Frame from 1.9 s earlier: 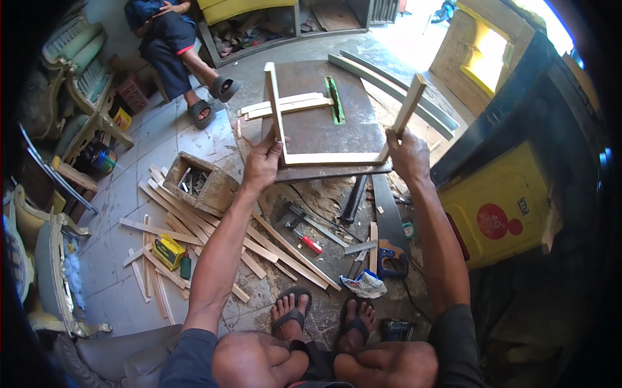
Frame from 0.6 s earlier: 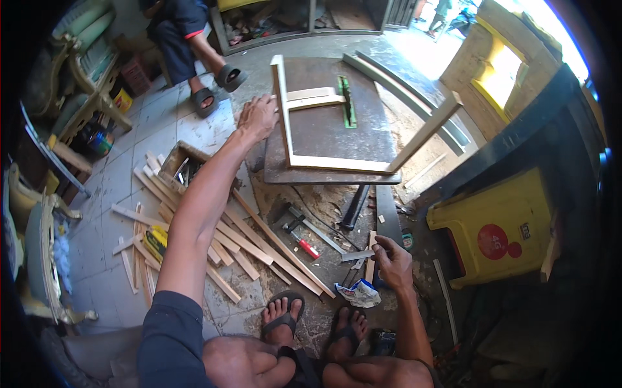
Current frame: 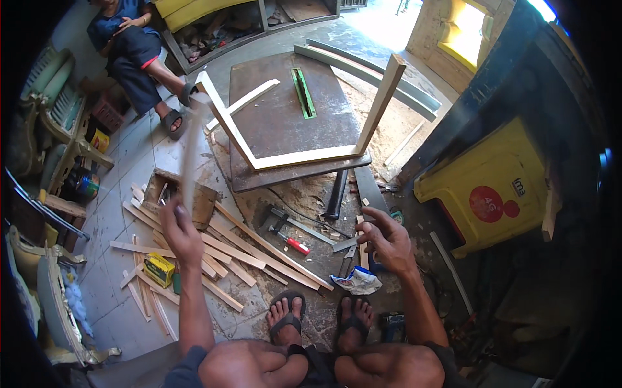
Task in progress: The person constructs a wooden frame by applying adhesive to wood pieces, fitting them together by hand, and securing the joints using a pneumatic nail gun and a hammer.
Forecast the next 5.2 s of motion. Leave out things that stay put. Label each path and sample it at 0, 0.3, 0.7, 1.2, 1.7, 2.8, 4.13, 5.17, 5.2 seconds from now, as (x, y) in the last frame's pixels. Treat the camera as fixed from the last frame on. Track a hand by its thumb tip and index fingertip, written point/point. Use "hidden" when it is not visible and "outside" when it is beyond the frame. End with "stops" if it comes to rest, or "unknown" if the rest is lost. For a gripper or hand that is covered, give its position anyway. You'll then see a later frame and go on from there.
short notched wooden strip: (191, 160) (313, 191) (316, 169) (311, 167) (312, 165) (311, 166) (317, 124) (260, 118) (260, 118)
short notched wooden strip: (243, 101) (243, 101) (243, 101) (243, 101) (243, 101) (243, 101) (172, 147) (309, 170) (310, 170)
left hand: (186, 204)/(185, 192) (267, 209)/(276, 195) (277, 186)/(276, 171) (259, 181)/(245, 167) (262, 179)/(250, 165) (259, 180)/(247, 167) (192, 187)/(185, 179) (267, 187)/(251, 172) (266, 187)/(250, 172)
right hand: (366, 227)/(364, 210) (361, 190)/(364, 176) (362, 168)/(367, 156) (360, 166)/(365, 151) (362, 164)/(366, 150) (358, 165)/(364, 150) (363, 148)/(372, 145) (360, 166)/(370, 154) (361, 166)/(369, 154)

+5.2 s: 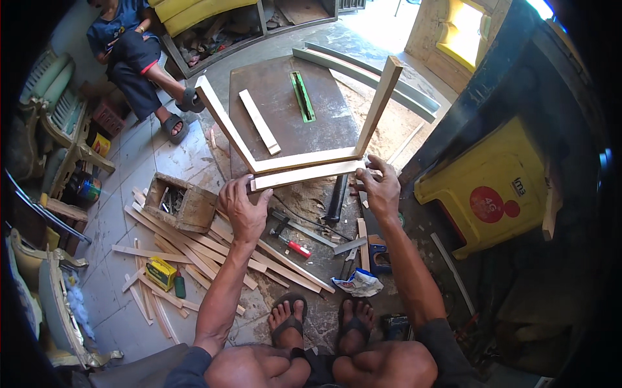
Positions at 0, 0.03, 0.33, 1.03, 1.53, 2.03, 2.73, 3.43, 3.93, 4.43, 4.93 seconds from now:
short notched wooden strip: (307, 174) (308, 174) (308, 171) (306, 169) (308, 168) (308, 169) (305, 171) (312, 191) (312, 226) (274, 258) (273, 266)
blue and white glue pouch: (358, 284) (358, 284) (358, 284) (358, 284) (358, 284) (358, 284) (358, 284) (358, 284) (358, 284) (348, 285) (362, 268)
left hand: (266, 191)/(250, 176) (266, 191)/(249, 177) (266, 187)/(246, 173) (265, 184)/(242, 168) (267, 183)/(248, 171) (264, 184)/(248, 170) (265, 185)/(247, 171) (246, 175)/(241, 173) (259, 202)/(249, 189) (295, 256)/(287, 236) (297, 266)/(292, 245)
right hand: (359, 169)/(368, 157) (360, 168)/(368, 156) (359, 164)/(364, 155) (358, 163)/(361, 151) (358, 162)/(363, 152) (357, 164)/(363, 153) (359, 170)/(364, 157) (366, 200)/(370, 191) (364, 222)/(366, 210) (358, 294)/(355, 277) (357, 272)/(358, 259)

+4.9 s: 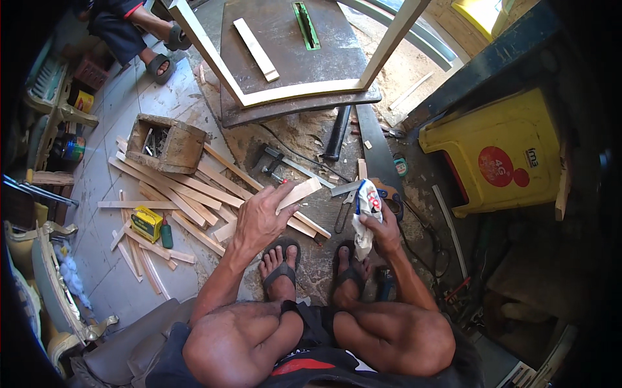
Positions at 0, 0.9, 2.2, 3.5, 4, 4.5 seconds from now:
short notched wooden strip: (270, 207) (273, 208) (276, 210) (259, 188) (242, 173) outside
blue and white glue pouch: (366, 213) (353, 218) (352, 204) (337, 211) (326, 233) (365, 216)
left hand: (297, 207)/(292, 182) (302, 211)/(307, 184) (308, 211)/(317, 189) (227, 172)/(232, 168) (206, 159)/(209, 149) outside
right hand: (361, 218)/(361, 203) (343, 211)/(340, 196) (349, 205)/(348, 192) (330, 210)/(332, 200) (328, 234)/(331, 226) (354, 189)/(362, 167)

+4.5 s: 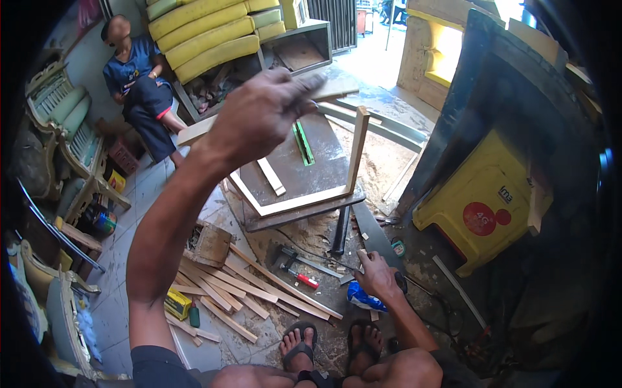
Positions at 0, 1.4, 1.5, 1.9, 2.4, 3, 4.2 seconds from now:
U-shaped wooden frame: (305, 200) (305, 200) (305, 200) (309, 226) (338, 268) (321, 269) (331, 270)
short notched wooden strip: (267, 107) (289, 120) (289, 120) (293, 144) (338, 225) (323, 228) (300, 239)
blue and white glue pouch: (366, 296) (359, 306) stops
red-handled metal clamp: (301, 269) (301, 269) (301, 269) (301, 269) (301, 269) (275, 281) (281, 304)
left hand: (306, 107)/(315, 78) (226, 126)/(208, 95) (190, 173)/(168, 154) (238, 202)/(236, 188) (278, 260)/(273, 252) (304, 293)/(296, 288) (334, 253)/(339, 235)
right hand: (354, 275)/(360, 256) (361, 205)/(375, 172) (354, 189)/(372, 149) (369, 192)/(370, 169) (388, 261)/(389, 245) (367, 272)/(371, 258) (341, 268)/(342, 251)

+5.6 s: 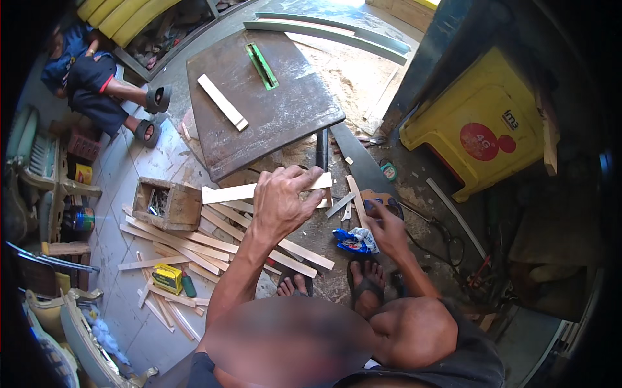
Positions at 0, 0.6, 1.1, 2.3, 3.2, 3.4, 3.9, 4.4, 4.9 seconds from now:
U-shaped wooden frame: (321, 203) (255, 208) (259, 210) (259, 211) (264, 210) (263, 211) (264, 211) (269, 209) (290, 207)
short notched wooden strip: (267, 188) (272, 185) (273, 183) (272, 186) (275, 187) (272, 188) (274, 187) (280, 180) (271, 231)
pneumatic nail gun: (399, 283) (405, 284) (433, 193) (354, 156) (354, 160) (351, 160) (353, 161) (410, 193) (415, 279)
left hand: (326, 193)/(321, 170) (330, 190)/(326, 169) (332, 189)/(328, 168) (333, 190)/(330, 168) (345, 188)/(320, 180) (344, 187)/(320, 182) (345, 188)/(320, 183) (345, 186)/(318, 177) (358, 280)/(328, 257)
right hand: (371, 220)/(377, 203) (405, 341)/(401, 335) (441, 220)/(433, 199) (374, 175)/(388, 167) (376, 177)/(394, 169) (375, 178)/(393, 169) (376, 179)/(394, 171) (408, 212)/(411, 203) (418, 260)/(419, 249)

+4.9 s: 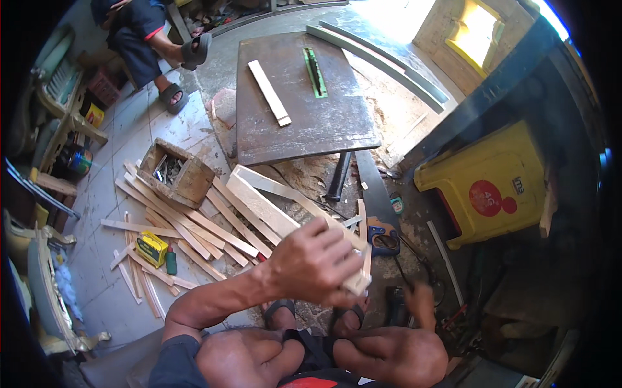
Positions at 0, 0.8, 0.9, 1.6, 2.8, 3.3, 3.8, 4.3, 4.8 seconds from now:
U-shaped wooden frame: (316, 211) (305, 223) (305, 217) (305, 214) (264, 211) stops
short notched wooden strip: (292, 230) (289, 158) (287, 158) (281, 170) (283, 175) stops
blue and white glue pouch: (350, 261) (350, 261) (350, 261) (350, 261) (377, 218) (372, 201) (372, 199) (388, 207) (390, 218)
left hand: (364, 291)/(342, 265) (301, 184)/(311, 146) (311, 176)/(317, 140) (336, 192)/(330, 169) (346, 198)/(329, 177) stops
right hand: (401, 290)/(403, 280) (334, 191)/(342, 170) (333, 191)/(342, 169) (324, 201)/(330, 181) (369, 220)/(374, 210) (369, 201)/(377, 202) (370, 198)/(380, 198) (372, 201)/(378, 201) (369, 211)/(376, 209)

